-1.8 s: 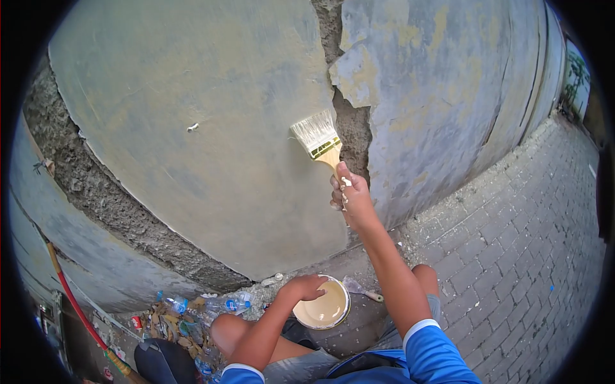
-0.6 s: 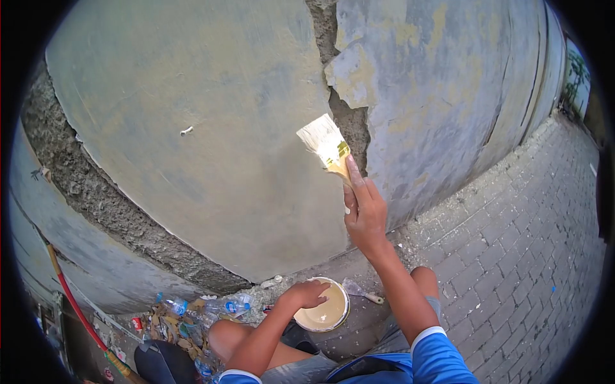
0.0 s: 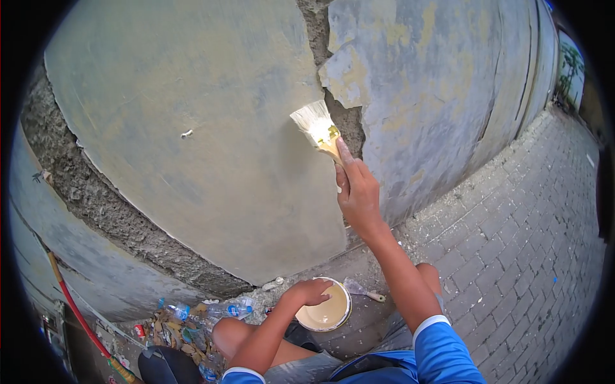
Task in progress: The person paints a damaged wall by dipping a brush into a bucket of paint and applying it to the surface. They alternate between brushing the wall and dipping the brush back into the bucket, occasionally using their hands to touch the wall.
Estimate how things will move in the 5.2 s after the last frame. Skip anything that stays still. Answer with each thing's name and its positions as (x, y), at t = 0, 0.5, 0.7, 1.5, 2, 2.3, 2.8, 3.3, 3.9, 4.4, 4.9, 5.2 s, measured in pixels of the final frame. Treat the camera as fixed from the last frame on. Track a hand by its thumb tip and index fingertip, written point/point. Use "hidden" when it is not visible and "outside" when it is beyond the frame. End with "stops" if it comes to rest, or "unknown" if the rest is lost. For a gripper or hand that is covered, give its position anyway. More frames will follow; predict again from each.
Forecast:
wide paintbrush with wooden handle: (325, 137) (322, 148) (325, 151) (304, 107) (298, 55) (311, 116) (309, 127) outside (320, 202) (335, 242) (289, 92) (304, 151)
left hand: (330, 297)/(331, 283) (329, 299)/(329, 285) (328, 297)/(328, 284) (331, 297)/(332, 283) (333, 299)/(334, 285) (331, 297)/(334, 285) (332, 299)/(335, 285) (333, 299)/(336, 285) (334, 303)/(334, 292) (335, 307)/(328, 304) (332, 305)/(325, 300) (337, 306)/(331, 300)
right hand: (342, 173)/(342, 141) (337, 182)/(339, 153) (340, 186)/(343, 154) (326, 151)/(323, 111) (320, 105)/(319, 63) (332, 159)/(332, 116) (331, 168)/(328, 133) outside (333, 234)/(326, 209) (342, 259)/(338, 246) (321, 139)/(297, 100) (281, 34)/(268, 9)

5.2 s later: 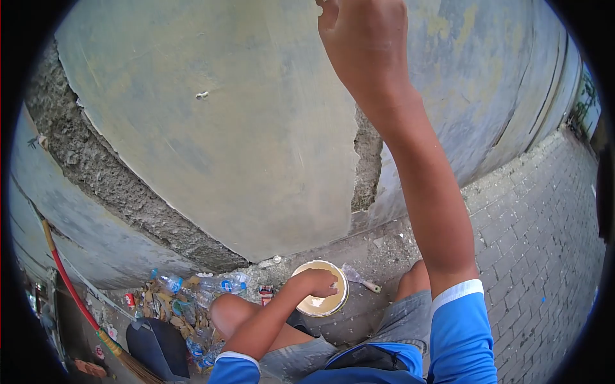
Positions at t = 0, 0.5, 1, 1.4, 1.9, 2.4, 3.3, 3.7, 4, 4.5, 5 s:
wide paintbrush with wooden handle: (330, 129) (331, 190) (337, 205) outside hidden hidden (335, 245) (313, 134) hidden hidden hidden
left hand: (337, 293)/(330, 287) (333, 294)/(328, 286) (334, 291)/(325, 283) (328, 277)/(325, 269) (330, 278)/(327, 266) (329, 281)/(329, 269) (334, 295)/(327, 292) (323, 286)/(319, 279) (323, 284)/(321, 278) (323, 276)/(321, 268) (321, 280)/(317, 272)
right hand: outside (344, 225)/(337, 201) (349, 230)/(342, 211) outside unknown

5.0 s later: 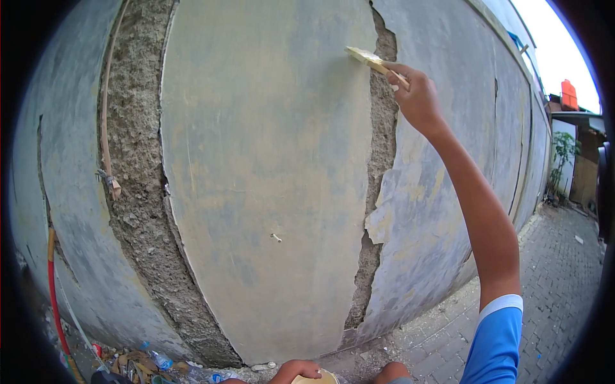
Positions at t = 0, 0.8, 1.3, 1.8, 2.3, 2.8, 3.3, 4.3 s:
wide paintbrush with wooden handle: (374, 61) (379, 46) (359, 22) (375, 44) (377, 142) (386, 267) (404, 280) (387, 299)
left hand: (320, 376)/(315, 371) (317, 377)/(314, 372) (325, 375)/(321, 371) (324, 377)/(320, 373) (328, 381)/(326, 376) outside/(338, 378) outside/(335, 382) outside
right hand: (393, 77)/(387, 65) (400, 59)/(395, 54) (375, 23)/(367, 16) (401, 66)/(387, 45) (389, 171)/(385, 150) (384, 288)/(398, 270) (409, 301)/(410, 285) (391, 309)/(383, 317)

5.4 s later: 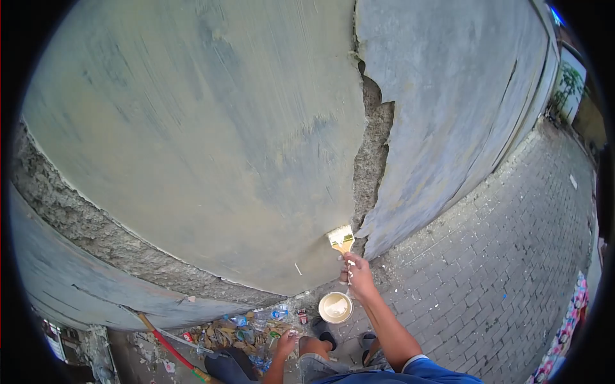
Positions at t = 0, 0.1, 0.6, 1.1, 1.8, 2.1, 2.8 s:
wide paintbrush with wooden handle: (343, 243) (342, 225) (330, 63) (314, 202) hidden (308, 88) (321, 181)
left hand: (295, 335)/(295, 333) (279, 352)/(280, 351) (266, 359)/(265, 355) (104, 241)/(92, 221) (98, 229)/(84, 211) stops
right hand: (345, 266)/(340, 257) (346, 252)/(340, 247) (360, 109)/(334, 131) (325, 226)/(315, 234) unknown

